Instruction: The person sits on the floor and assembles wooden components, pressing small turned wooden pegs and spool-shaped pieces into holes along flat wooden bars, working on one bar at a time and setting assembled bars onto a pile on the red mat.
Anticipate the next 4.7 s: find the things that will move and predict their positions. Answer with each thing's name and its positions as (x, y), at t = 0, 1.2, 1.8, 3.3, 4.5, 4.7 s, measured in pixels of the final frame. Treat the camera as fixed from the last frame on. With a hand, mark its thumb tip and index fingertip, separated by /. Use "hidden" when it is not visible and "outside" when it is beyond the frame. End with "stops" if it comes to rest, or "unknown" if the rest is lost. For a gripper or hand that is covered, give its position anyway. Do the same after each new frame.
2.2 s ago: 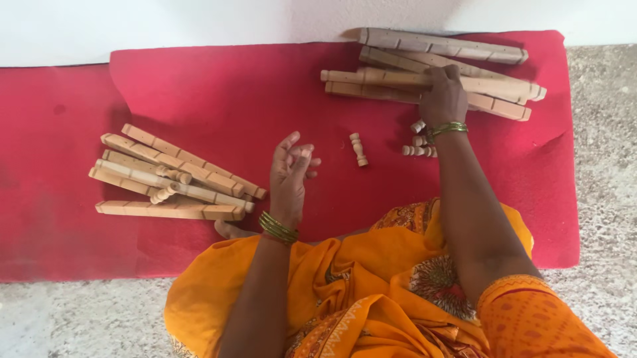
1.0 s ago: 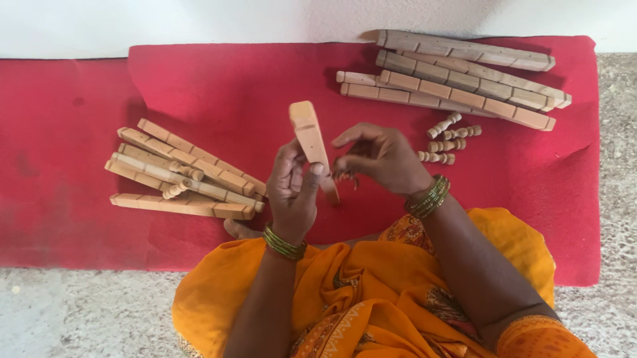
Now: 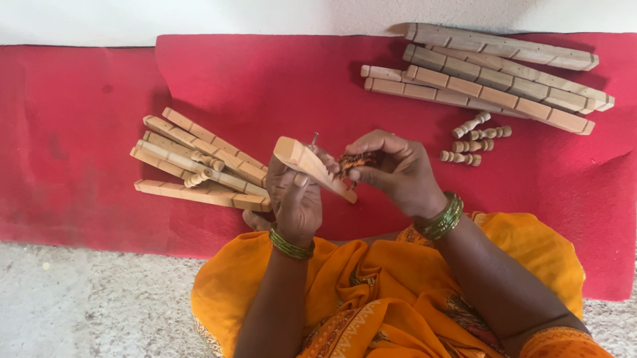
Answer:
long light wooden bar with holes: (316, 170) (319, 152) (308, 147) (313, 141) (278, 189) (285, 193)
small orange-brown rag: (356, 163) (336, 167) (333, 168) (359, 179) (302, 184) (320, 179)
left hand: (304, 173)/(306, 149) (305, 150)/(298, 132) (292, 140)/(283, 132) (300, 133)/(292, 131) (237, 179)/(244, 170) (228, 188)/(256, 184)
right hand: (356, 175)/(352, 154) (343, 165)/(339, 157) (340, 165)/(336, 160) (363, 174)/(362, 172) (309, 180)/(301, 167) (264, 209)/(259, 202)

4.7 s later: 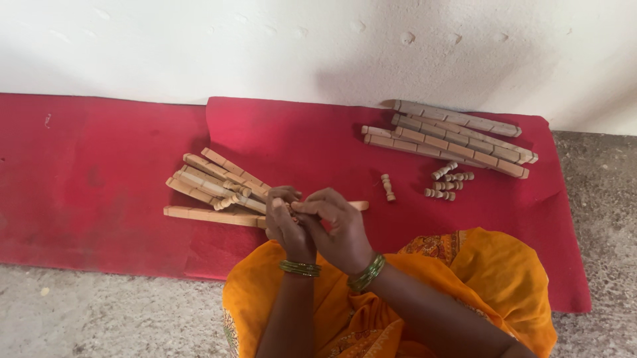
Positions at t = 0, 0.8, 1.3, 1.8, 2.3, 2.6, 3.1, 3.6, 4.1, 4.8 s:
long light wooden bar with holes: (317, 207) (314, 204) (313, 207) (310, 207) (314, 203) (309, 204) (308, 198) (312, 191) (308, 201) (311, 203)
small orange-brown rag: (339, 204) (366, 208) (340, 204) (337, 204) (360, 201) (329, 201) (339, 199) (352, 193) (327, 197) (302, 212)
small turned wooden peg: (388, 187) (388, 187) (388, 187) (388, 187) (392, 187) (410, 181) stops
left hand: (274, 200)/(292, 200) (258, 193)/(282, 193) (288, 186)/(295, 205) (274, 189)/(282, 185) (266, 195)/(281, 184) (272, 193)/(277, 183) (255, 186)/(264, 175) (286, 185)/(290, 175) (282, 191)/(290, 188) (284, 204)/(286, 183)
right hand: (302, 217)/(299, 209) (366, 203)/(363, 199) (343, 199)/(339, 197) (338, 198)/(333, 197) (361, 196)/(356, 190) (335, 200)/(332, 196) (342, 195)/(339, 192) (359, 194)/(357, 186) (339, 198)/(331, 186) (306, 221)/(304, 214)

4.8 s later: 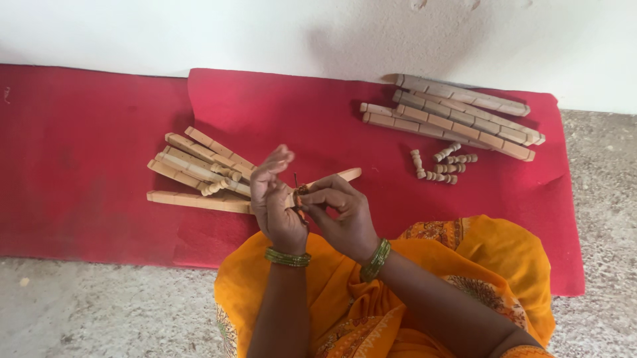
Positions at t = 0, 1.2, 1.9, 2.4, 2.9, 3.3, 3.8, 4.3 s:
small orange-brown rag: (301, 198) (316, 186) (362, 174) (337, 186) (323, 198) (360, 185) (359, 183) (318, 200)
left hand: (281, 190)/(283, 168) (262, 175)/(270, 166) (276, 172)/(276, 150) (289, 178)/(272, 168) (260, 180)/(269, 166) (253, 175)/(263, 163) (288, 175)/(280, 155) (289, 176)/(295, 160)
right hand: (305, 207)/(302, 200) (319, 182)/(314, 181) (367, 168)/(364, 163) (345, 180)/(341, 174) (326, 195)/(324, 195) (358, 179)/(355, 177) (367, 176)/(365, 170) (324, 197)/(320, 196)

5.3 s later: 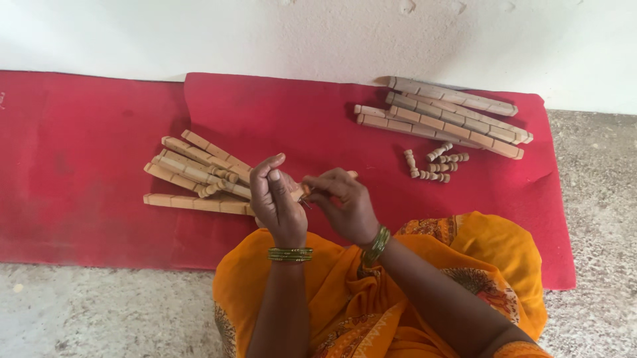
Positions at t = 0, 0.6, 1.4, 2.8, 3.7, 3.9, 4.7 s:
long light wooden bar with holes: (307, 190) (308, 182) (320, 191) (310, 195) (311, 198) (312, 194) (313, 191)
small orange-brown rag: (306, 190) (355, 180) (357, 175) (331, 193) (338, 187) (297, 205) (352, 186)
left hand: (273, 172)/(282, 158) (264, 169)/(261, 154) (308, 181)/(298, 168) (270, 191)/(274, 175) (285, 186)/(283, 166) (270, 193)/(282, 169) (251, 186)/(270, 171)
right hand: (314, 195)/(309, 181) (355, 174)/(352, 171) (363, 170)/(363, 165) (332, 190)/(330, 190) (338, 181)/(338, 177) (310, 216)/(310, 211) (352, 180)/(349, 178)

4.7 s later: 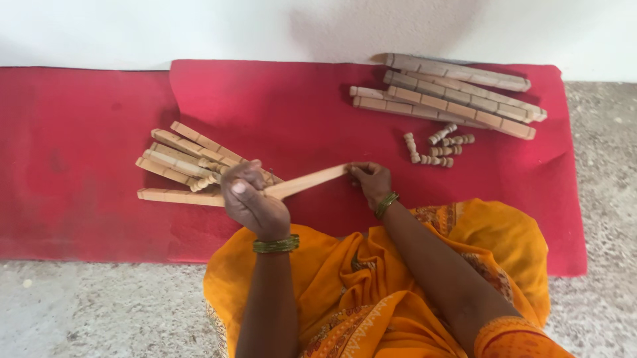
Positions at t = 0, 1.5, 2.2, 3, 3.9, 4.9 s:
long light wooden bar with holes: (302, 183) (372, 217) (352, 165) (366, 154) (360, 154) (391, 169)
small orange-brown rag: (351, 171) (398, 163) hidden hidden hidden hidden
left hand: (234, 181)/(256, 163) (366, 246)/(357, 230) (349, 208)/(364, 191) (361, 210)/(374, 198) (357, 212)/(363, 187) (369, 217)/(379, 193)
right hand: (351, 165)/(349, 163) (403, 149)/(404, 146) (371, 247)/(371, 239) (378, 215)/(380, 223) (376, 270)/(365, 266) (421, 110)/(413, 120)

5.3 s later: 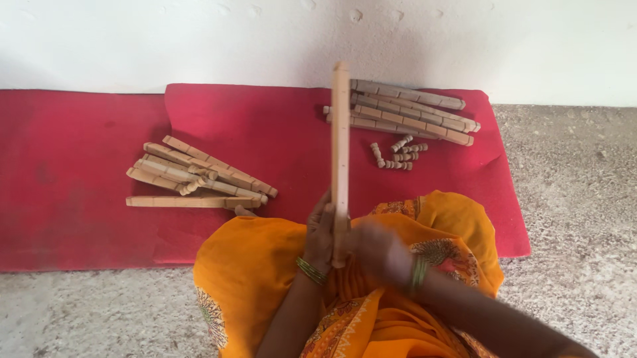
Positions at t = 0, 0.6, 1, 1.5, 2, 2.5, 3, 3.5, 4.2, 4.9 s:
long light wooden bar with holes: (340, 164) (361, 171) (345, 165) (342, 163) (336, 162) (334, 165) (358, 172) (346, 163) (346, 165) (351, 172)
small orange-brown rag: hidden hidden hidden (345, 235) (351, 226) (347, 224) (371, 158) hidden hidden hidden
left hand: (332, 205)/(340, 186) (343, 212)/(353, 192) (344, 218)/(347, 194) (335, 210)/(349, 196) (333, 208)/(347, 203) (328, 206)/(345, 197) (343, 211)/(361, 201) (337, 207)/(352, 197) (334, 207)/(346, 187) (338, 207)/(349, 187)
right hand: (354, 237)/(350, 239) (377, 119)/(376, 131) (378, 225)/(376, 225) (357, 237)/(346, 233) (355, 227)/(356, 222) (349, 229)/(349, 226) (373, 155)/(371, 161) (356, 237)/(354, 244) (355, 234)/(348, 238) (364, 189)/(363, 190)

